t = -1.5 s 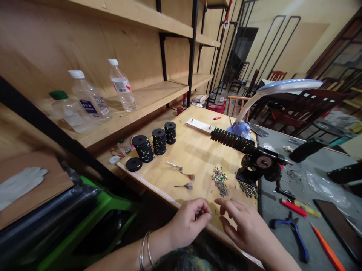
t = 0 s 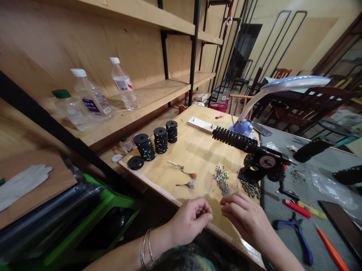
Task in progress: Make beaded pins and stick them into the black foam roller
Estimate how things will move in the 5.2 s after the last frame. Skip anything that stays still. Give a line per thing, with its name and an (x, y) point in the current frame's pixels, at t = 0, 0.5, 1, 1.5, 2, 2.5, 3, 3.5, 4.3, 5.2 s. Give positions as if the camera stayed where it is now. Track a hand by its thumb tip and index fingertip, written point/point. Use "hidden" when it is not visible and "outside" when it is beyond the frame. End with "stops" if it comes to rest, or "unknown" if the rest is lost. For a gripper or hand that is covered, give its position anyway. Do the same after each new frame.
black winder crank handle: (288, 193) (288, 193) (288, 193) (288, 193) (288, 193) (288, 193) (288, 193) (288, 193) (288, 193) (294, 198)
left hand: (215, 217)/(211, 219) (213, 216)/(210, 219) (213, 218)/(210, 220) (214, 217)/(212, 219) (213, 218)/(210, 219) (215, 215)/(211, 218) (216, 214)/(209, 218) (216, 216)/(209, 221) (215, 209)/(210, 220) (215, 238)/(204, 235)
right hand: (226, 209)/(223, 214) (222, 214)/(217, 214) (221, 214)/(218, 223) (226, 211)/(222, 215) (220, 213)/(215, 217) (223, 211)/(219, 216) (217, 212)/(216, 219) (217, 216)/(218, 222) (220, 212)/(216, 218) (297, 209)/(291, 201)

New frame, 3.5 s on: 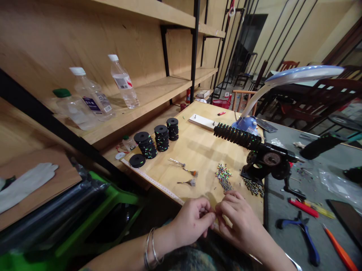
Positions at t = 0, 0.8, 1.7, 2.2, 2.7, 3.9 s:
black foam roller: (238, 136) (238, 136) (238, 136) (235, 137) (236, 139) (231, 142)
black winder crank handle: (294, 191) (294, 191) (300, 197) (290, 192) (312, 179) (298, 167)
left hand: (217, 214)/(211, 219) (216, 208)/(211, 218) (216, 237)/(205, 233) unknown
right hand: (218, 215)/(219, 221) (221, 211)/(218, 217) (304, 208)/(298, 200) (297, 196)/(289, 191) (315, 181)/(307, 177) (298, 165)/(291, 163)

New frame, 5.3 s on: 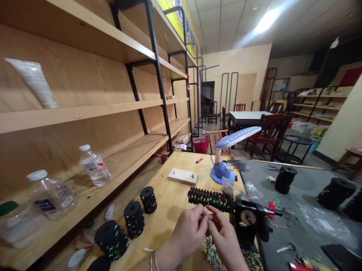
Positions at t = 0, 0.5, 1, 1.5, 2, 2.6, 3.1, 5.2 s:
black winder crank handle: (274, 213) (274, 213) (274, 213) (274, 213) (274, 213) (270, 212) (274, 230) hidden
left hand: (207, 216)/(207, 225) (207, 216)/(207, 224) (205, 219)/(207, 226) (207, 218)/(207, 225) (213, 222)/(211, 225) (214, 230)/(210, 239) (210, 210)/(208, 219) (208, 209)/(209, 218)
right hand: (207, 218)/(204, 207) (209, 216)/(208, 207) (209, 217)/(206, 208) (220, 227)/(218, 216) (295, 234)/(289, 224) (276, 215)/(270, 208) (281, 238)/(269, 231) unknown

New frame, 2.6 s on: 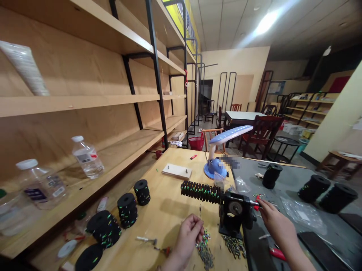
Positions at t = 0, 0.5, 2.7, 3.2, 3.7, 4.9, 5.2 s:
black winder crank handle: (256, 204) (259, 220) hidden hidden (264, 242) (261, 237) (261, 237)
left hand: (204, 219)/(200, 227) (201, 200)/(199, 209) stops
right hand: (261, 207)/(256, 201) (264, 227)/(254, 221) unknown

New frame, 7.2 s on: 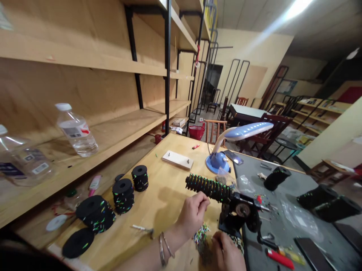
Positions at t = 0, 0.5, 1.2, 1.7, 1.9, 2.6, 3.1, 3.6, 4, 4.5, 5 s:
right hand: (216, 236)/(213, 242) (216, 199)/(213, 200) (214, 197)/(212, 199) (211, 196)/(211, 197) (211, 196)/(210, 197) (211, 195)/(210, 196) (209, 193)/(209, 195) (216, 192)/(213, 191) (214, 193)/(213, 192) (210, 191)/(211, 185) (210, 191)/(211, 181)

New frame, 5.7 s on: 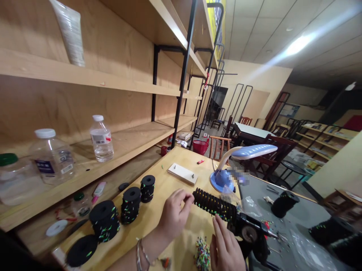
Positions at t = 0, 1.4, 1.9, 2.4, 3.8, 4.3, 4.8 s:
left hand: (190, 196)/(193, 203) (188, 201)/(191, 198) (201, 219)/(199, 212) (205, 224)/(203, 239) outside outside outside
right hand: (213, 238)/(211, 219) (212, 197)/(213, 203) (215, 195)/(214, 201) (226, 209)/(221, 209) unknown

